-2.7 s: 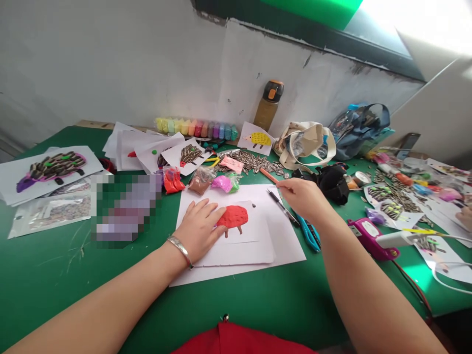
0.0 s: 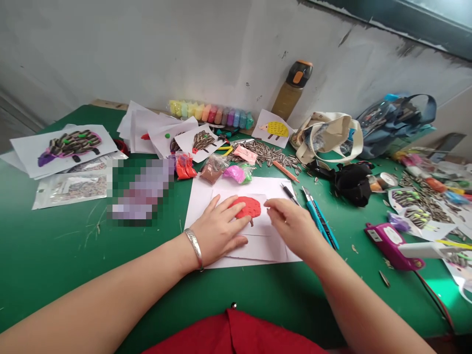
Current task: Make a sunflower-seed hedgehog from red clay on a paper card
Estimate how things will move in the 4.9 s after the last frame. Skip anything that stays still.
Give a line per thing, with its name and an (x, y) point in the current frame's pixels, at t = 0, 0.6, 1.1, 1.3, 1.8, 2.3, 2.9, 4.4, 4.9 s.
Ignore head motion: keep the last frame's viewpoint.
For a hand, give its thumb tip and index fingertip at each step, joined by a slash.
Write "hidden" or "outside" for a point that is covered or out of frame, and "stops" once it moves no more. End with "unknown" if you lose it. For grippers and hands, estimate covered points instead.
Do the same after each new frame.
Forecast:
striped sunflower seed: (264, 206) (256, 218) (256, 218) (255, 218) (254, 220) (254, 221) (254, 224) (256, 223) (253, 220)
right hand: (272, 211)/(264, 208) (265, 221)/(261, 227) (262, 220)/(261, 228) (260, 219)/(265, 229) (259, 221)/(264, 233) (259, 223)/(265, 236) (260, 225)/(264, 237) (260, 226)/(265, 238) (257, 222)/(260, 234)

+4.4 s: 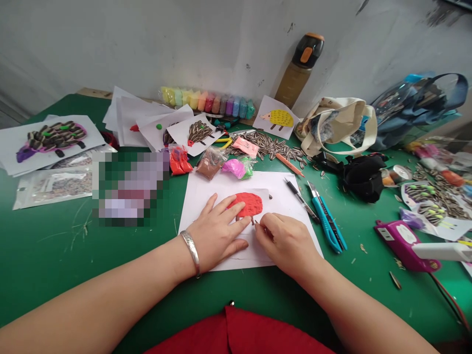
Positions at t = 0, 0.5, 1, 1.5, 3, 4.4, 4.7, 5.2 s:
right hand: (260, 225)/(266, 238) (258, 221)/(261, 233) (256, 221)/(260, 232) (256, 221)/(259, 230) (257, 220)/(263, 231) stops

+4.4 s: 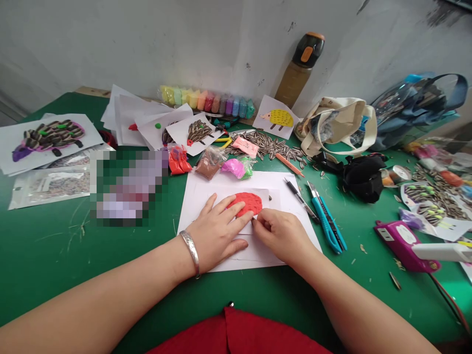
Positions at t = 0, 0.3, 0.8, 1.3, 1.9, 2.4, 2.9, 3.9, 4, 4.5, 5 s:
striped sunflower seed: (255, 217) (257, 216) (254, 217) (256, 216) (255, 218) (254, 221) (255, 224) (254, 217) (255, 218) (265, 206) (262, 212)
right hand: (258, 221)/(264, 232) (258, 220)/(265, 231) (255, 220)/(264, 231) (259, 221)/(268, 231) (258, 222)/(267, 232) (259, 224)/(266, 235) (260, 229)/(268, 240) (258, 222)/(265, 233) (258, 222)/(265, 234) (271, 211)/(271, 217) (266, 218)/(257, 218)

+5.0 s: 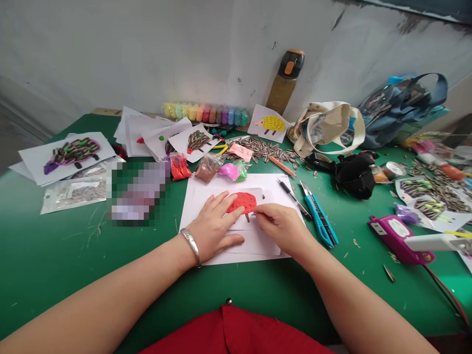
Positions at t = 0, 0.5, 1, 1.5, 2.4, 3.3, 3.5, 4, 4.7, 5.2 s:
striped sunflower seed: (254, 210) (253, 210) (249, 208) (251, 208) (232, 216) (230, 214) (231, 218) (232, 217) (235, 218) (236, 220)
left hand: (240, 238)/(243, 209) (231, 224)/(236, 212) (230, 228)/(233, 211) (230, 229)/(233, 212) (230, 231)/(234, 212) (230, 231)/(234, 212) (229, 231)/(233, 213) (230, 231)/(233, 213) (229, 230)/(233, 211) (228, 228)/(231, 221)
right hand: (259, 216)/(250, 216) (258, 213)/(249, 215) (253, 212)/(247, 216) (254, 212)/(248, 215) (241, 219)/(235, 226) (239, 218)/(231, 219) (239, 220)/(232, 223) (239, 219)/(234, 222) (241, 221)/(237, 225) (241, 223)/(238, 227)

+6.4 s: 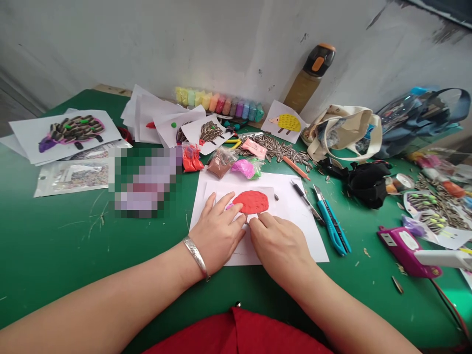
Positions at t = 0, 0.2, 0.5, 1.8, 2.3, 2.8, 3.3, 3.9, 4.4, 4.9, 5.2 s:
striped sunflower seed: (248, 222) (247, 220) (255, 213) (248, 221) (250, 218) (248, 223) (248, 225) (247, 223) (248, 221) (250, 217) (250, 217)
right hand: (262, 230)/(257, 236) (263, 226)/(257, 232) (265, 223)/(255, 226) (253, 222)/(258, 236) (255, 220)/(260, 235) (254, 225)/(259, 239) (254, 227)/(258, 240) (254, 225)/(259, 239) (255, 224)/(260, 238) (255, 219)/(261, 234) (256, 219)/(263, 233)

